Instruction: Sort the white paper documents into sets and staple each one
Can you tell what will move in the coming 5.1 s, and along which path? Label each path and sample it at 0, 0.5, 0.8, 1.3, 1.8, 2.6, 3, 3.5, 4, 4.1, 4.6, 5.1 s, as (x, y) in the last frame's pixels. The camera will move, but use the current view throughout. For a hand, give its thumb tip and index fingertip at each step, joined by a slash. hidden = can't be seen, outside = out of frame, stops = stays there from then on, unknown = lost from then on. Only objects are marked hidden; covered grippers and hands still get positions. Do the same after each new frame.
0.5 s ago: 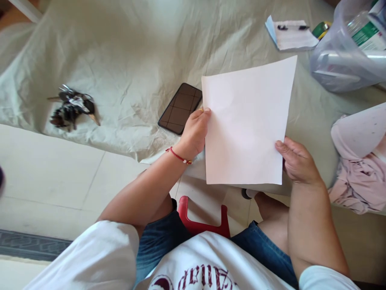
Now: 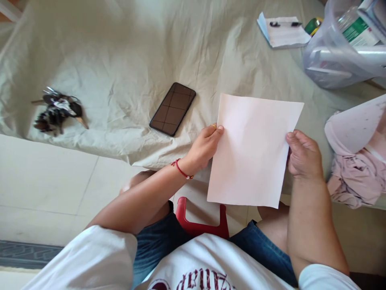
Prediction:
stack of white paper sheets: (252, 151) (254, 158) (254, 160) (255, 165) (254, 170) (268, 190) (267, 183) (270, 183) (268, 178) stops
left hand: (224, 124)/(223, 136) (220, 124)/(221, 134) (222, 127)/(223, 135) (226, 123)/(230, 124) (223, 131)/(228, 136) (232, 147)/(234, 154) (233, 146)/(237, 150) (232, 143)/(238, 143) (242, 123)/(247, 123) (250, 133)/(258, 128) (247, 138)/(257, 133) (245, 139)/(254, 134)

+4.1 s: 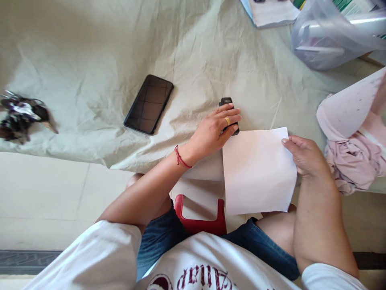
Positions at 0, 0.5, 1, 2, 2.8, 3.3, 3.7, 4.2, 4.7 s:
stack of white paper sheets: (259, 171) (258, 168) (257, 170) (253, 174) (241, 146) (245, 121) (239, 117) (234, 130) (232, 131)
black stapler: (229, 116) (229, 117) (229, 117) (226, 111) (220, 87) hidden hidden hidden hidden
left hand: (234, 124)/(242, 119) (231, 131)/(242, 124) (230, 132)/(240, 125) (236, 139)/(243, 123) (222, 121)/(224, 107) (213, 89)/(199, 123) (215, 100)/(205, 109) (194, 100)/(193, 101) (195, 105)/(194, 106)
right hand: (275, 141)/(279, 144) (276, 140)/(281, 145) (276, 140)/(280, 144) (283, 124)/(275, 132) (280, 117)/(280, 124) (287, 106)/(289, 121) (280, 102)/(281, 107) (258, 118)/(264, 112) (259, 116)/(268, 108)

